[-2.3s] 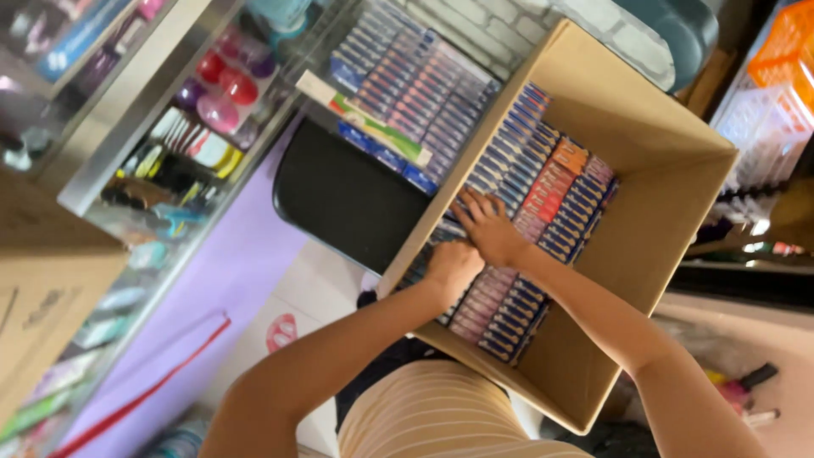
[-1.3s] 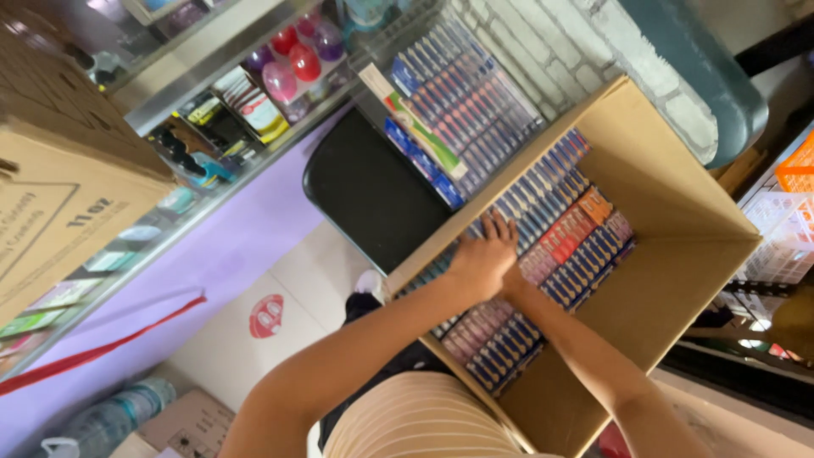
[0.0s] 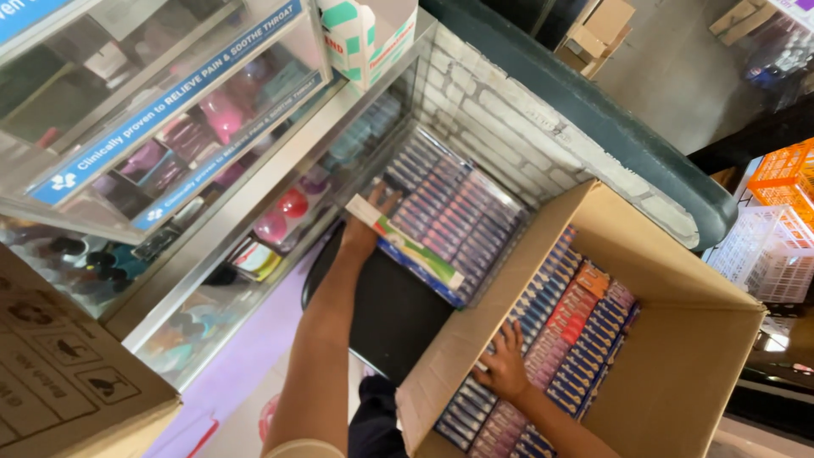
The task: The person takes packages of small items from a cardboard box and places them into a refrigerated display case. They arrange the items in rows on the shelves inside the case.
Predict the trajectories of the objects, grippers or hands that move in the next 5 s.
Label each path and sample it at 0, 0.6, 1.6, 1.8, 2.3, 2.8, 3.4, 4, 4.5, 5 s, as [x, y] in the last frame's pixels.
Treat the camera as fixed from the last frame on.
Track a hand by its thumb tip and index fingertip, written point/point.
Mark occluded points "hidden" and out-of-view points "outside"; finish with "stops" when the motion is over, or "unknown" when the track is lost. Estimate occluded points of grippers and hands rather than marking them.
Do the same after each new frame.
small dark blue box: [388, 193] [341, 223] hidden hidden hidden hidden hidden hidden hidden hidden
small dark blue box: hidden hidden hidden hidden hidden hidden hidden [390, 191] [365, 210] [346, 274]
left hand: [380, 216]/[395, 191] [355, 225]/[351, 221] [508, 370]/[499, 360] [496, 348]/[488, 340] [487, 335]/[483, 326] [482, 332]/[481, 321] [357, 252]/[366, 229] [390, 222]/[396, 188] [367, 226]/[369, 207] [341, 288]/[317, 272]
right hand: [471, 366]/[469, 347] [471, 365]/[469, 345] [484, 335]/[473, 316] [486, 373]/[478, 332] [477, 378]/[475, 330] [469, 365]/[477, 338] [462, 377]/[473, 343] [459, 379]/[469, 344] [460, 376]/[469, 340] [464, 365]/[474, 335]

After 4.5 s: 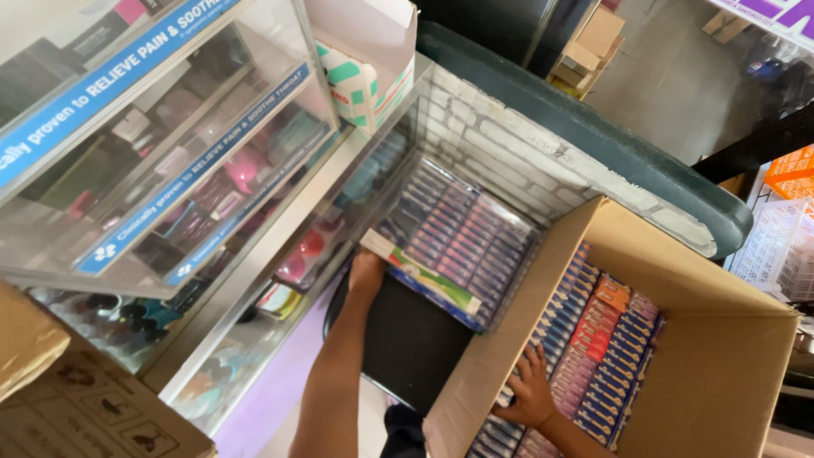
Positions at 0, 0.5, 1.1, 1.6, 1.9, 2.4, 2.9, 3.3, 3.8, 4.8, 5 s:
small dark blue box: [380, 239] [368, 307] hidden hidden hidden hidden hidden hidden hidden hidden hidden
small dark blue box: hidden [418, 208] [418, 208] [418, 208] [418, 208] [418, 208] [418, 208] [418, 208] [413, 208] [372, 266] [369, 292]
left hand: [383, 255]/[384, 236] [364, 322]/[339, 308] [513, 411]/[511, 409] [516, 375]/[510, 368] [510, 367]/[505, 360] [544, 387]/[541, 374] [392, 285]/[393, 279] [392, 250]/[397, 228] [409, 229]/[424, 205] [373, 276]/[372, 266] [370, 303]/[360, 292]
right hand: [490, 402]/[495, 365] [493, 391]/[500, 359] [507, 366]/[496, 343] [506, 389]/[497, 350] [501, 404]/[498, 353] [492, 378]/[492, 345] [486, 402]/[498, 361] [488, 408]/[501, 364] [488, 411]/[502, 361] [490, 404]/[500, 362] [490, 398]/[502, 359]

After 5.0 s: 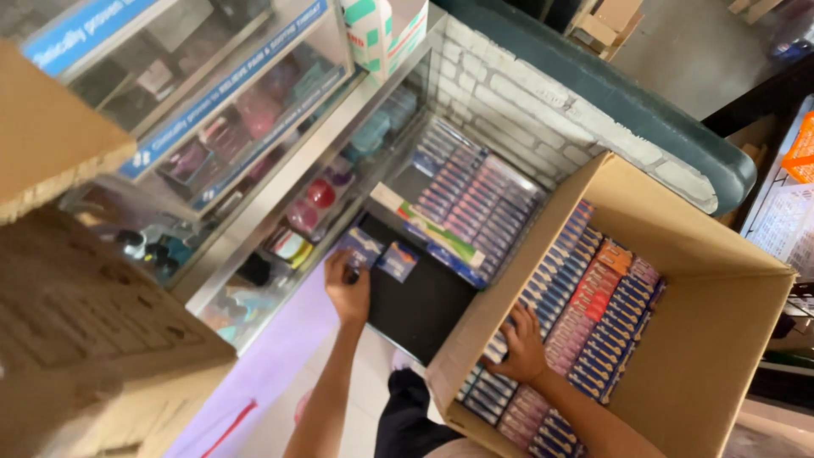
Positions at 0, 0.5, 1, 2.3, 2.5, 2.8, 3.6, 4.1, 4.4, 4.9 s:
small dark blue box: [360, 248] [550, 411] hidden hidden hidden hidden hidden hidden hidden hidden
small dark blue box: [425, 162] [425, 162] [425, 162] [425, 162] [425, 162] [425, 162] [416, 157] [397, 177] [363, 210] [405, 275]
left hand: [363, 262]/[352, 251] [522, 393]/[536, 372] [496, 347]/[492, 342] [488, 262]/[483, 254] [394, 253]/[392, 248] [381, 238]/[392, 218] [406, 182]/[424, 161] [396, 203]/[401, 186] [368, 231]/[373, 215] [382, 301]/[382, 285]
right hand: [483, 356]/[495, 318] [488, 336]/[492, 304] [491, 357]/[492, 311] [482, 365]/[489, 313] [481, 369]/[491, 316] [486, 376]/[495, 323] [487, 379]/[494, 323] [483, 378]/[493, 321] [484, 369]/[492, 322] [487, 353]/[494, 305]

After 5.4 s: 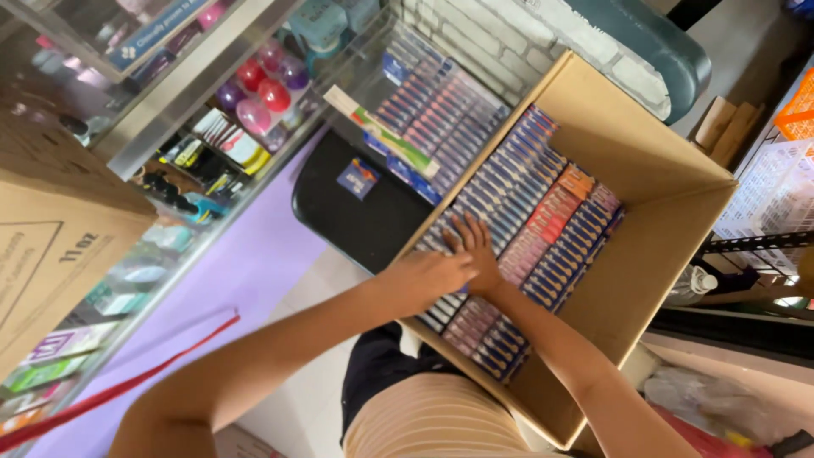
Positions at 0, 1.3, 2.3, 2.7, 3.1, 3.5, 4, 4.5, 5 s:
small dark blue box: [394, 69] [394, 69] [394, 69] [387, 60] [381, 79] [358, 93] [324, 153] [405, 178] hidden
left hand: [445, 284]/[470, 274] [473, 235]/[467, 232] [371, 140]/[380, 108] [382, 108]/[392, 72] [376, 113]/[387, 85] [356, 125]/[358, 104] [305, 162]/[306, 164] [389, 210]/[384, 201] [436, 271]/[442, 272]
right hand: [447, 258]/[445, 231] [426, 286]/[424, 251] [422, 294]/[424, 263] [419, 301]/[421, 268] [420, 302]/[422, 266] [419, 295]/[421, 261] [420, 282]/[426, 255] [428, 281]/[426, 246] [428, 273]/[426, 236]

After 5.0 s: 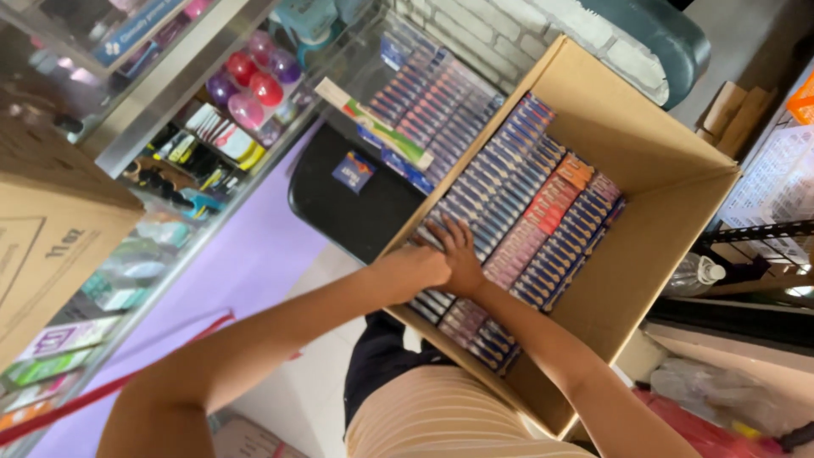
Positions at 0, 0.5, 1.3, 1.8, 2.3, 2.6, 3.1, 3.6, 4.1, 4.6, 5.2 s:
small dark blue box: [393, 52] [393, 52] [393, 52] [393, 52] [393, 52] [393, 52] [373, 66] [371, 83] [312, 135] [384, 188] hidden
left hand: [423, 275]/[429, 276] [432, 286]/[437, 277] [465, 237]/[463, 232] [334, 153]/[331, 135] [357, 118]/[361, 77] [370, 102]/[379, 68] [375, 94]/[387, 63] [361, 105]/[363, 89] [305, 165]/[306, 142] [378, 215]/[348, 156] [431, 276]/[432, 272]
right hand: [418, 277]/[414, 238] [424, 294]/[413, 242] [410, 291]/[409, 250] [406, 277]/[417, 233] [406, 284]/[418, 247] [403, 298]/[414, 256] [401, 302]/[415, 255] [404, 297]/[416, 256] [410, 285]/[422, 249] [420, 279]/[425, 232] [426, 288]/[426, 233]

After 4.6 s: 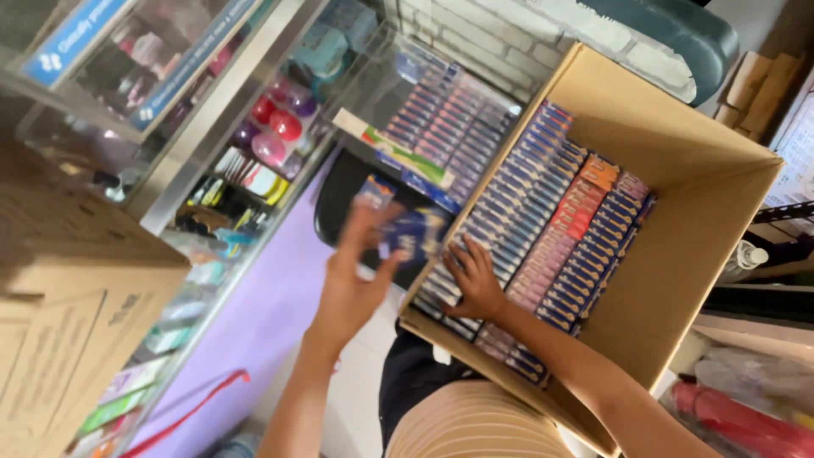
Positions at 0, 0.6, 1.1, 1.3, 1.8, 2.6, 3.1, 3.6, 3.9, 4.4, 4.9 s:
small dark blue box: [410, 65] [410, 65] [410, 65] [410, 65] [410, 65] [410, 65] [410, 65] [410, 65] [403, 75] stops
left hand: [402, 256]/[369, 202] [453, 298]/[453, 293] [449, 300]/[456, 293] [456, 286]/[457, 281] [469, 270]/[480, 251] [365, 168]/[364, 162] [384, 142]/[393, 104] [389, 110]/[413, 72] [390, 116]/[411, 78] [396, 110]/[408, 77] [399, 104]/[404, 76]
right hand: [443, 302]/[445, 256] [449, 311]/[446, 257] [452, 310]/[447, 258] [459, 317]/[447, 263] [447, 317]/[441, 269] [436, 310]/[420, 293] [440, 324]/[429, 305] [437, 336]/[431, 317] [436, 330]/[430, 315] [438, 333]/[439, 320] [436, 329]/[433, 317]

